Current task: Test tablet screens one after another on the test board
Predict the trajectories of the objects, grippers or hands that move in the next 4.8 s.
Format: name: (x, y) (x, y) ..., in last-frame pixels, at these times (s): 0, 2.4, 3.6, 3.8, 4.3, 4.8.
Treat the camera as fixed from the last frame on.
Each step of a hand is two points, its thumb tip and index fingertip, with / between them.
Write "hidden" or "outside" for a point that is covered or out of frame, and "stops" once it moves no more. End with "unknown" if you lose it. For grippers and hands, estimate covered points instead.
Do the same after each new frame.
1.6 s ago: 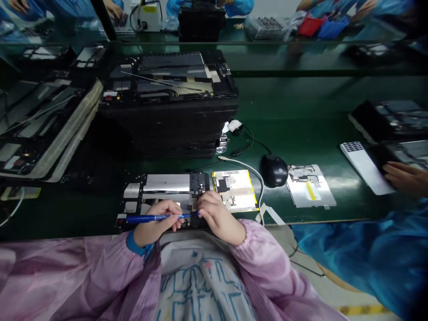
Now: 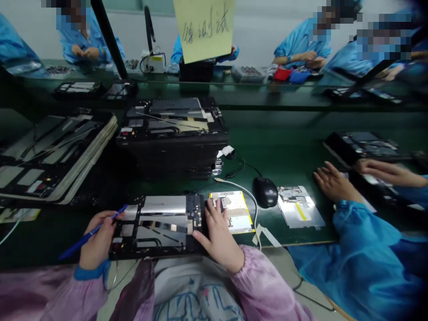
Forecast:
blue pen: (92, 233) hidden (111, 252) (105, 241) (96, 245) (86, 250)
stack of tablet screens with taped cables: (160, 226) (183, 198) hidden hidden hidden hidden
black tablet screen with flex cable: (174, 119) (174, 119) (169, 227) (167, 226) (147, 242) (178, 227)
right hand: (192, 231)/(202, 204) (244, 214)/(250, 176) (190, 225)/(184, 211) (195, 230)/(190, 229) (217, 216)/(202, 220) (224, 219)/(209, 218)

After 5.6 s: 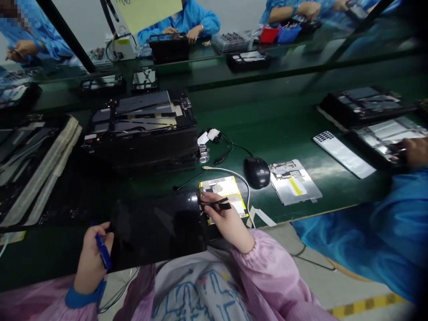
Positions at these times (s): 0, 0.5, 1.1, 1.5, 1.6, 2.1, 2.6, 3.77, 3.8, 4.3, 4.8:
blue pen: (103, 251) (128, 227) (198, 198) (198, 193) (197, 193) (204, 202) (202, 194) (202, 194) (202, 194) (203, 195) (204, 198)
black tablet screen with flex cable: (158, 230) (156, 225) (164, 224) stops
left hand: (114, 231)/(105, 235) (142, 216)/(133, 219) (212, 189)/(205, 190) (209, 185)/(202, 185) (208, 184)/(203, 186) (214, 196)/(207, 193) (204, 189)/(203, 190) (203, 189)/(203, 192) (203, 189)/(203, 192) (202, 191)/(204, 195) (203, 191)/(205, 196)
right hand: (205, 207)/(202, 195) (211, 199)/(208, 195) (221, 194)/(219, 193) (222, 201)/(217, 202) (220, 203)/(215, 203) (216, 207)/(212, 205) (215, 209)/(211, 203) (210, 217)/(212, 199) stops

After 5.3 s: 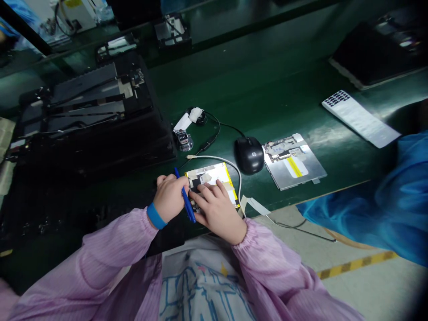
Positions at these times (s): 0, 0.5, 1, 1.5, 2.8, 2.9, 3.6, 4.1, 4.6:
blue pen: (185, 196) (185, 210) (177, 210) (172, 207) (52, 272) (57, 254) (80, 231) (77, 230) (73, 235)
left hand: (184, 188)/(185, 194) (197, 206)/(198, 201) (181, 204)/(189, 209) (173, 202)/(179, 211) (72, 230)/(80, 238) (77, 225)/(80, 232) (81, 218)/(81, 218) (79, 216)/(79, 218) (75, 219)/(78, 223)
right hand: (191, 213)/(188, 193) (202, 208)/(198, 209) (199, 202)/(196, 201) (202, 206)/(196, 198) (198, 202)/(196, 188) (196, 196)/(197, 179) (192, 198)/(189, 181) (140, 262)/(143, 223) (133, 271)/(116, 267)

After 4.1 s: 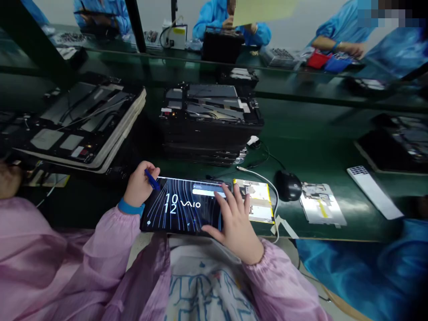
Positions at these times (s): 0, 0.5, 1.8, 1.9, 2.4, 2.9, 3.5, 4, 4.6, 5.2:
blue pen: (152, 180) (146, 183) (146, 184) (146, 184) (147, 184) (142, 185) (138, 181) (140, 181) (146, 182) (145, 182)
clear protective film: hidden hidden hidden hidden hidden hidden (185, 207) (200, 233) (232, 242) (195, 227)
left hand: (159, 169)/(155, 172) (156, 170)/(153, 175) (157, 172)/(155, 177) (156, 172)/(155, 177) (156, 172)/(155, 178) (150, 171)/(147, 175) (149, 167)/(145, 169) (153, 166)/(150, 172) (161, 168)/(155, 172) (160, 167)/(155, 171)
right hand: (199, 227)/(210, 196) (184, 235)/(172, 224) (178, 240)/(169, 232) (178, 240)/(169, 232) (176, 240)/(169, 232) (170, 192)/(168, 183) (156, 180)/(156, 181) (190, 255)/(193, 255) (262, 216)/(266, 219) (183, 319)/(163, 275)

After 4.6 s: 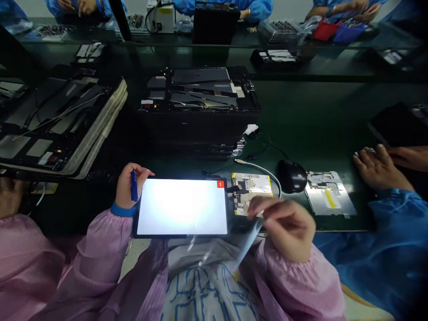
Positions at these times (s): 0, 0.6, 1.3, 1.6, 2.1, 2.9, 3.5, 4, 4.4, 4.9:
blue pen: (134, 185) (132, 185) (132, 186) (132, 187) (133, 186) (134, 185) (133, 184) (133, 183) (129, 184) (124, 186)
clear protective film: (224, 250) (187, 232) (215, 206) (230, 202) (233, 198) (234, 183) (192, 216) (189, 212) hidden hidden
right hand: (258, 219)/(263, 223) outside/(151, 288) (252, 197)/(246, 186) (265, 166)/(258, 162) (277, 153)/(269, 152) (276, 131)/(266, 134) (190, 301)/(168, 259) (177, 289)/(160, 261) (191, 217)/(185, 215) (227, 224)/(224, 192)

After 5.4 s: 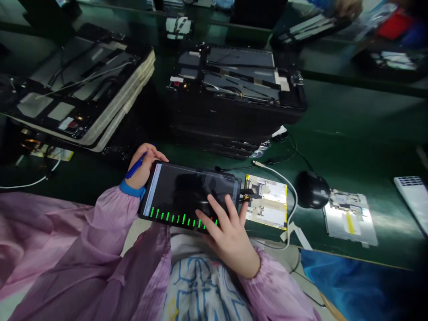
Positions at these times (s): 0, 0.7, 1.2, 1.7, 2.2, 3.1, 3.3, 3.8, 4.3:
blue pen: (137, 165) (137, 163) (141, 160) (144, 156) (148, 156) (151, 157) stops
white USB cable: (294, 191) (294, 191) (300, 179) (317, 200) (307, 198) (307, 197) (305, 196) stops
right hand: (205, 229)/(195, 213) (222, 213)/(219, 199) (262, 151)/(261, 151) (268, 206)/(268, 205) (249, 202)/(248, 200) (250, 202)/(246, 200) (249, 201)/(247, 200) (251, 203)/(246, 202) (248, 202)/(243, 205)

